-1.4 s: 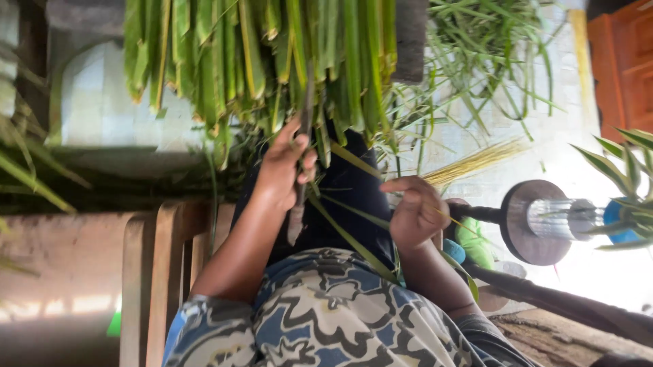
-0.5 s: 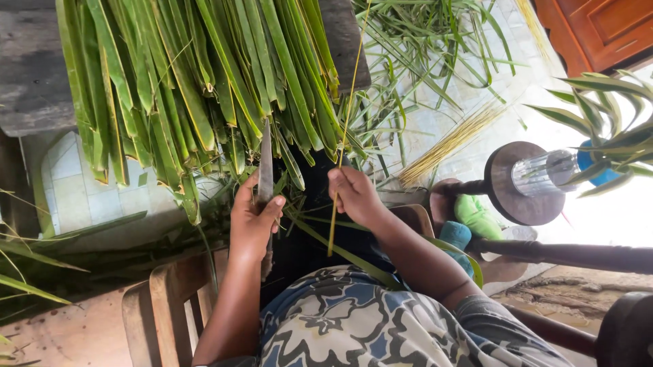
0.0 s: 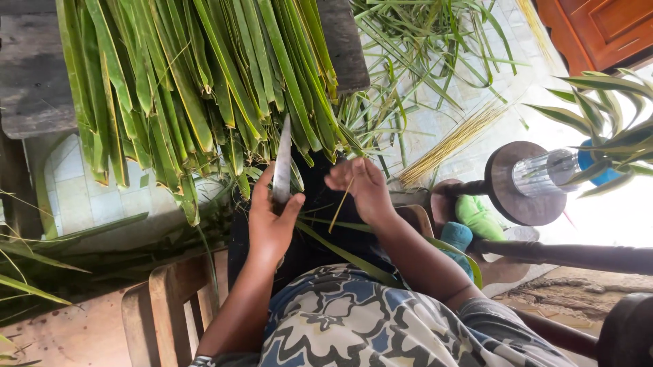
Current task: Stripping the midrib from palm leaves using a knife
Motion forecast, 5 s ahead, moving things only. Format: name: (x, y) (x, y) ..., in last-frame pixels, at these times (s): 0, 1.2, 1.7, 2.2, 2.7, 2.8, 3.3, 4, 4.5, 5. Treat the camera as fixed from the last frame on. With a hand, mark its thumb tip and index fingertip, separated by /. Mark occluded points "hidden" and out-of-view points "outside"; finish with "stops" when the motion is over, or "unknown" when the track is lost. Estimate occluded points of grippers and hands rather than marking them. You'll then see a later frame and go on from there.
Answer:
long steel knife: (281, 189) (337, 196) (325, 197) (317, 199) (281, 177) (274, 176) (307, 198) (276, 173) (263, 190) (274, 177)
thin yellow palm midrib: (349, 188) (300, 123) (301, 132) (288, 138) (276, 146) (279, 147) (280, 147) (311, 144) (343, 158) (345, 202)
left hand: (300, 197)/(271, 170) (322, 206)/(326, 175) (317, 204)/(325, 175) (307, 205)/(313, 179) (271, 189)/(275, 164) (267, 187)/(270, 161) (297, 205)/(307, 182) (274, 181)/(280, 164) (273, 192)/(275, 192) (290, 186)/(292, 185)
right hand: (361, 156)/(347, 175) (329, 191)/(334, 185) (338, 191)/(339, 186) (332, 205)/(329, 202) (336, 218)/(324, 213) (336, 219)/(324, 212) (331, 213)/(320, 208) (338, 203)/(326, 199) (333, 165)/(332, 160) (323, 198)/(319, 189)

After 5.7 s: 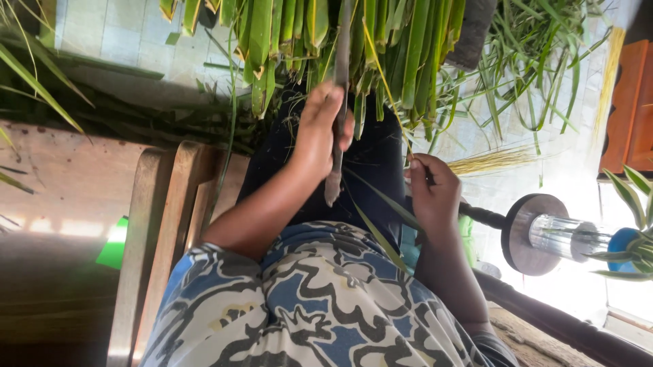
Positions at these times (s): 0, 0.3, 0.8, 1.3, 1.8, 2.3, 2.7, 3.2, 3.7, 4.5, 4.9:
long steel knife: (340, 102) (397, 154) (368, 115) (318, 91) (395, 174) (379, 140) (408, 162) (372, 120) (409, 164) (412, 168) (404, 157)
thin yellow palm midrib: (406, 141) (400, 135) (423, 162) (439, 161) (448, 190) (448, 156) (426, 157) (429, 178) (436, 173) (441, 176) (442, 177)
left hand: (335, 92)/(344, 88) (392, 155)/(400, 132) (361, 115)/(373, 95) (317, 80)/(327, 65) (400, 187)/(402, 167) (378, 153)/(380, 144) (401, 169)/(414, 141) (365, 126)/(379, 93) (400, 170)/(415, 147) (404, 174)/(418, 153) (401, 165)/(415, 139)
right hand: (415, 162)/(408, 160) (415, 157)/(412, 152) (438, 185)/(434, 178) (467, 194)/(464, 187) (458, 193)/(456, 191) (463, 163)/(457, 160) (436, 175)/(438, 171) (441, 200)/(444, 197) (435, 182)/(432, 174) (442, 177)/(439, 170) (441, 185)/(443, 178)

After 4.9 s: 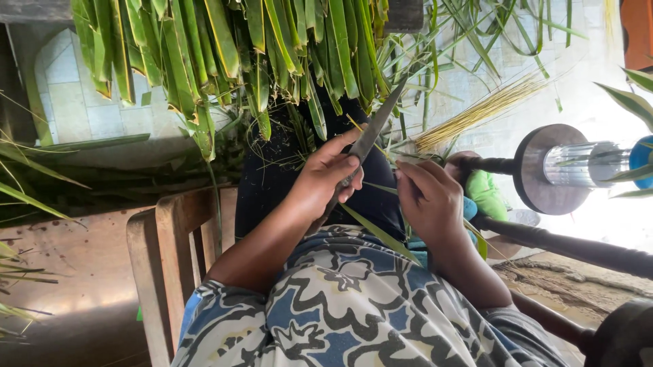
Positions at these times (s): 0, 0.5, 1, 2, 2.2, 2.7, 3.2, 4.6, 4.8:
long steel knife: (358, 152) (376, 161) (346, 146) (360, 162) (341, 148) (345, 156) (316, 141) (359, 176) (360, 174)
thin yellow palm midrib: (396, 162) (393, 157) (382, 159) (379, 158) (380, 162) (370, 165) (369, 166) (358, 159) (358, 159)
left hand: (357, 160)/(363, 130) (372, 172)/(379, 144) (347, 156)/(349, 128) (358, 173)/(352, 127) (340, 158)/(340, 121) (339, 166)/(343, 131) (315, 151)/(316, 117) (350, 187)/(360, 152) (349, 186)/(359, 154)
right hand: (398, 171)/(397, 163) (391, 164)/(389, 161) (385, 168)/(381, 160) (381, 165)/(378, 159) (385, 166)/(379, 159) (376, 167)/(367, 167) (372, 174)/(370, 169) (369, 166)/(364, 178) (370, 165)/(365, 179)

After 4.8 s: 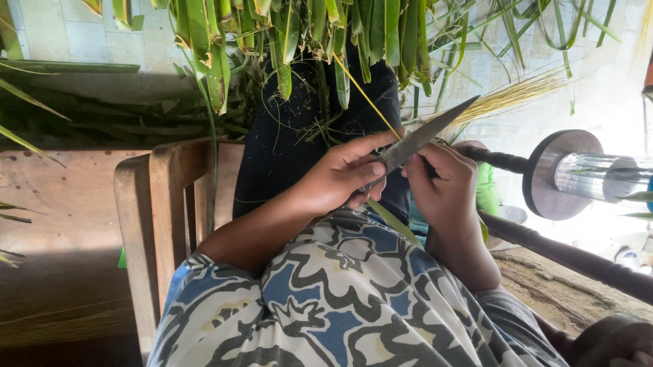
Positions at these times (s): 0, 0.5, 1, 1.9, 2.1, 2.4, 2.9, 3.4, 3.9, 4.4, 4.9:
long steel knife: (396, 156) (375, 138) (380, 142) (373, 126) (394, 146) (396, 145) (343, 108) (371, 134) (334, 101) (274, 79) (432, 181)
thin yellow palm midrib: (400, 140) (407, 145) (411, 153) (412, 144) (398, 131) (398, 130) (412, 150) (420, 141) (421, 143) (524, 112) (428, 116)
left hand: (381, 168)/(400, 133) (363, 150)/(380, 108) (366, 156)/(386, 113) (362, 139)/(375, 96) (379, 156)/(396, 113) (382, 161)/(400, 124) (332, 125)/(343, 82) (357, 149)/(374, 99) (327, 120)/(333, 68) (273, 85)/(259, 39) (412, 197)/(437, 129)
right hand: (412, 149)/(403, 163) (412, 156)/(406, 154) (420, 161)/(413, 153) (419, 153)/(413, 149) (417, 149)/(411, 148) (415, 150)/(412, 146) (425, 162)/(420, 156) (429, 154)/(428, 150) (443, 162)/(440, 158) (588, 139)/(573, 149) (467, 148)/(470, 150)

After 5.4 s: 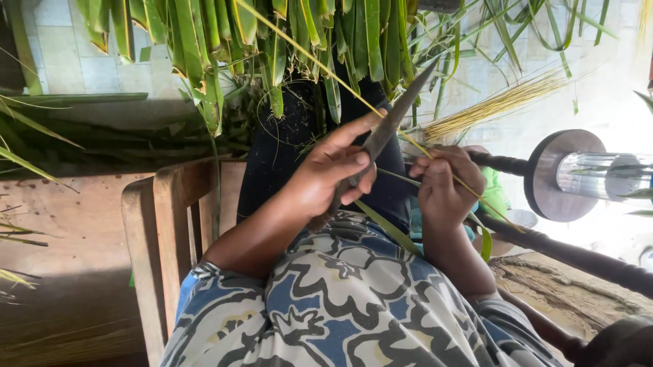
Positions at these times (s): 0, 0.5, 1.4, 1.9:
long steel knife: (375, 143) (388, 154) (323, 110) (379, 140)
thin yellow palm midrib: (377, 113) (358, 108) (385, 86) (347, 101)
left hand: (366, 159)/(378, 114) (375, 169)/(393, 125) (318, 126)/(319, 80) (369, 154)/(381, 115)
right hand: (437, 161)/(431, 157) (450, 158)/(435, 153) (490, 141)/(471, 148) (455, 144)/(431, 146)

